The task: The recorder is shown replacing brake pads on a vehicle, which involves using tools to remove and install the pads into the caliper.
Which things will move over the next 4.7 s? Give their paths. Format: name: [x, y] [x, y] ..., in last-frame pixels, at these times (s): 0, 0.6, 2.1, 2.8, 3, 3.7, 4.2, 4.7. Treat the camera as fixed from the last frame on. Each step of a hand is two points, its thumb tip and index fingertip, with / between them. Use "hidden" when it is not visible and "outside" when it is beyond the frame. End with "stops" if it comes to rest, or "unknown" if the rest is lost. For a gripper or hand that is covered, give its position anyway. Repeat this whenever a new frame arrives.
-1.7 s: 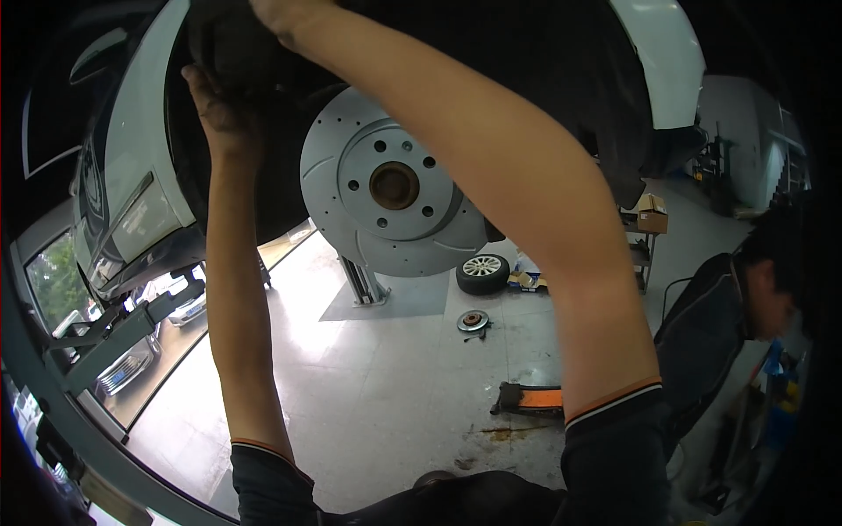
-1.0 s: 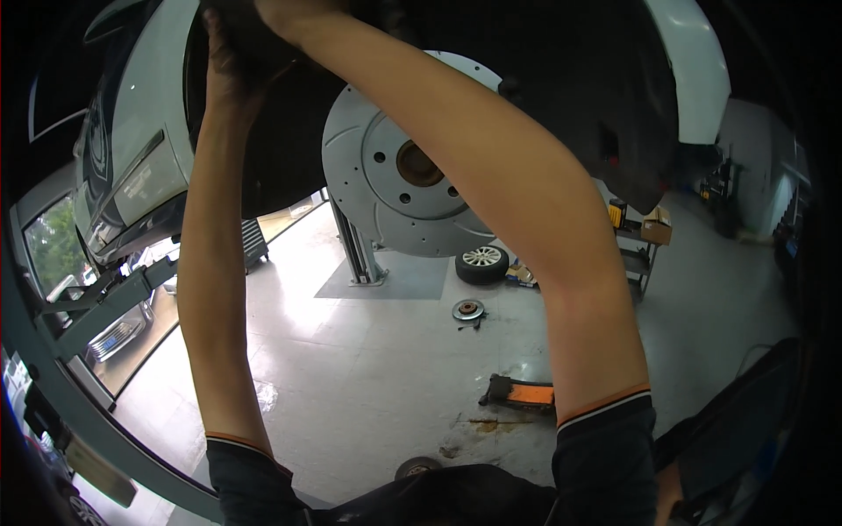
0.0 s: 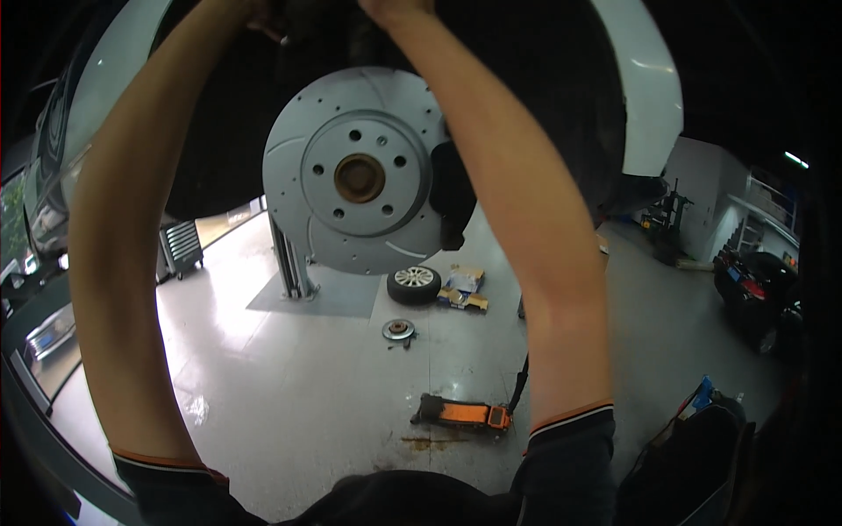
dark metal brake caliper: [316, 21] [339, 28] [355, 29] [341, 36] [339, 36] [349, 30] [342, 35] [349, 37]
brake pad with spring clip: hidden hidden outside [397, 24] [395, 28] [392, 6] [389, 11] hidden
left hand: outside outside/[357, 2] [371, 1]/[363, 8] outside/[360, 13] outside/[360, 12] outside/[363, 6] outside/[357, 1] outside/[342, 3]
right hand: outside outside outside/[463, 4] [384, 62]/[408, 74] [377, 62]/[403, 74] [423, 27]/[442, 13] [407, 3]/[411, 1] [360, 3]/[361, 1]

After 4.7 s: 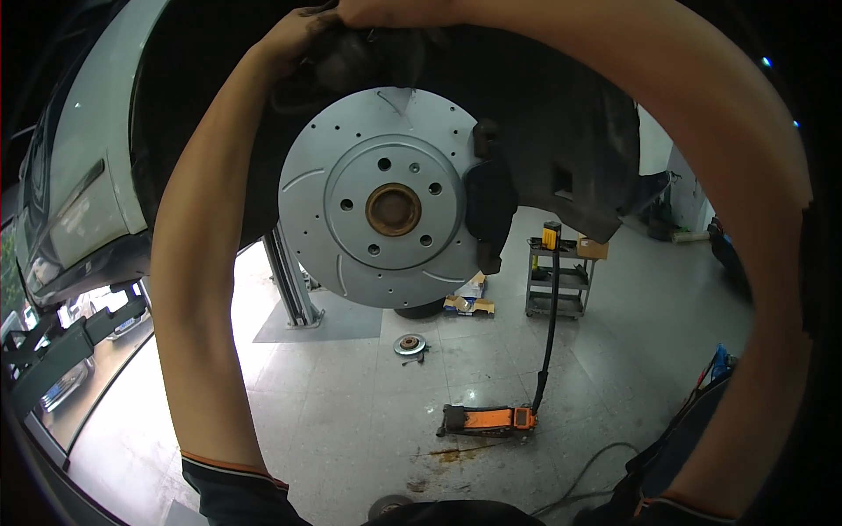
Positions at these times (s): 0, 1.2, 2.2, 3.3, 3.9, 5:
dark metal brake caliper: [347, 55] [333, 62] [331, 58] [324, 65] [326, 60] [318, 59]
left hand: [331, 16]/[335, 20] [349, 3]/[355, 17] [327, 5]/[331, 18] [308, 12]/[319, 21] outside/[325, 5] outside/[320, 16]
right hand: [373, 17]/[371, 16] [386, 68]/[372, 29] [379, 51]/[383, 29] [376, 34]/[372, 13] [373, 42]/[368, 17] [367, 41]/[362, 17]

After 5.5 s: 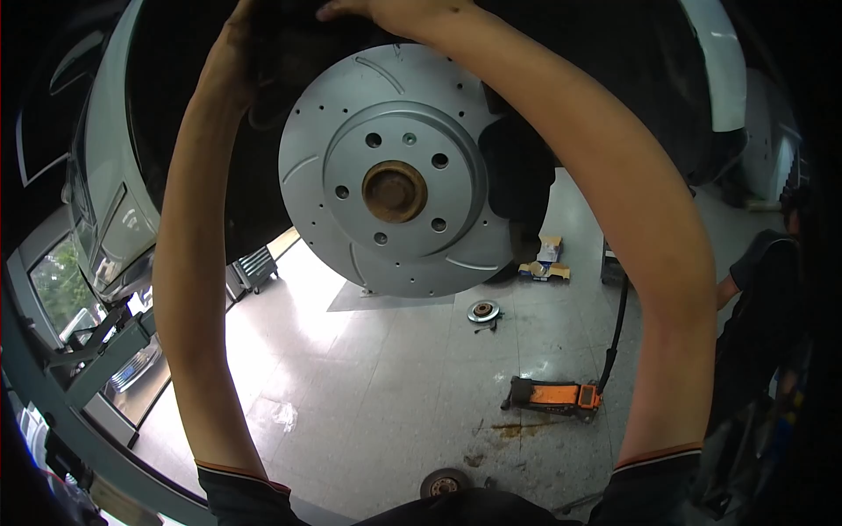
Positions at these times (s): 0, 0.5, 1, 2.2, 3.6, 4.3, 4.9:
dark metal brake caliper: [292, 39] [296, 34] [303, 41] [302, 36] [309, 28] [312, 27] [329, 25]
left hand: outside/[277, 3] outside outside outside outside outside outside
right hand: [335, 4]/outside [331, 23]/outside [364, 23]/outside [354, 14]/[369, 8] [344, 23]/[365, 18] [337, 16]/[364, 16] [360, 24]/outside

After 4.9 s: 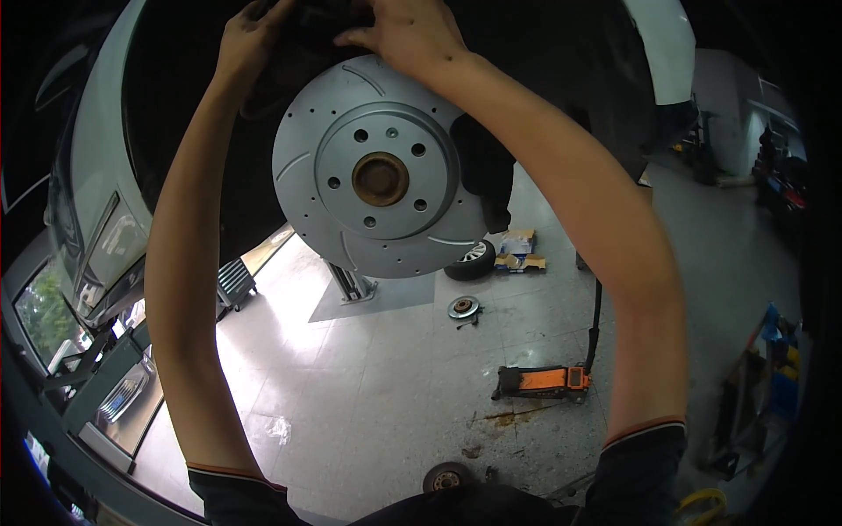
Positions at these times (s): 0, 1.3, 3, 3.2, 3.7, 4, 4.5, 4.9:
dark metal brake caliper: [313, 37] [240, 70] [206, 159] [191, 185] [200, 221] [210, 230] [216, 234] [227, 239]
brake pad with spring clip: hidden hidden hidden hidden [218, 216] [219, 234] [222, 240] [231, 255]
left hand: outside/[290, 1] [234, 78]/[185, 80] [205, 199]/[212, 159] [192, 228]/[208, 171] [216, 277]/[226, 214] [229, 297]/[233, 228] [240, 302]/[243, 233] [259, 298]/[247, 244]
right hand: [344, 36]/[364, 3] [293, 74]/outside [197, 158]/[198, 110] [192, 178]/[207, 140] [204, 240]/[220, 203] [208, 257]/[228, 188] [215, 265]/[250, 163] [226, 275]/[256, 175]

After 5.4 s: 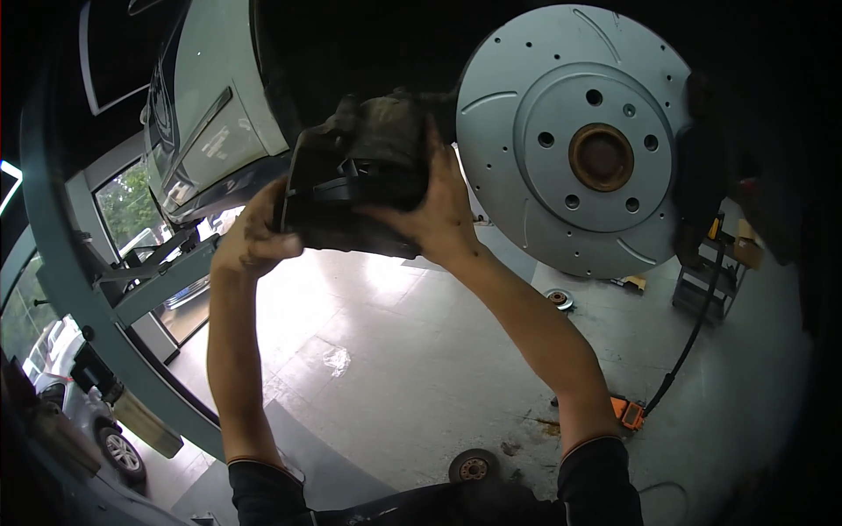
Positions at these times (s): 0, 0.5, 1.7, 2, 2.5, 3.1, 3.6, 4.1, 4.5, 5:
dark metal brake caliper: [358, 178] [374, 198] [373, 160] [373, 155] [370, 158] [363, 157] [363, 165] stops
brake pad with spring clip: [355, 192] [377, 217] [378, 188] [384, 194] [381, 192] [369, 189] stops
left hand: [309, 245]/[315, 171] [342, 257]/[337, 115] [336, 215]/[362, 165] [339, 223]/[362, 162] [328, 203]/[355, 170] [328, 209]/[319, 130] [332, 218]/[312, 115] [330, 214]/[310, 110] [338, 212]/[322, 119] [343, 220]/[311, 123]
right hand: [353, 211]/[429, 113] [375, 247]/[429, 116] [400, 223]/[421, 72] [404, 216]/[423, 77] [398, 207]/[424, 77] [385, 207]/[425, 86] [388, 213]/[417, 92] [378, 209]/[411, 78] [381, 209]/[412, 86] [382, 206]/[405, 88]

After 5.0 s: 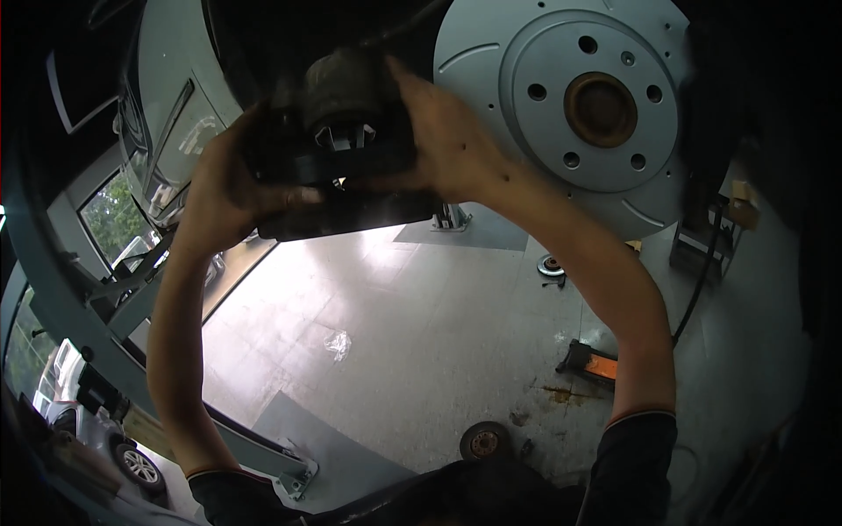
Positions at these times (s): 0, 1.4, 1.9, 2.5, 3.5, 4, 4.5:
brake pad with spring clip: [343, 166] [342, 166] [341, 176] [328, 178] [350, 179] [345, 173] [348, 165]
left hand: [317, 202]/[275, 103] [312, 200]/[287, 122] [315, 205]/[281, 116] [316, 188]/[286, 106] [295, 168]/[286, 113] [322, 179]/[293, 106] [325, 186]/[291, 112]
right hand: [360, 183]/[374, 54] [346, 205]/[393, 76] [353, 207]/[388, 77] [352, 196]/[378, 77] [367, 182]/[388, 74] [360, 186]/[386, 74] [358, 190]/[386, 82]

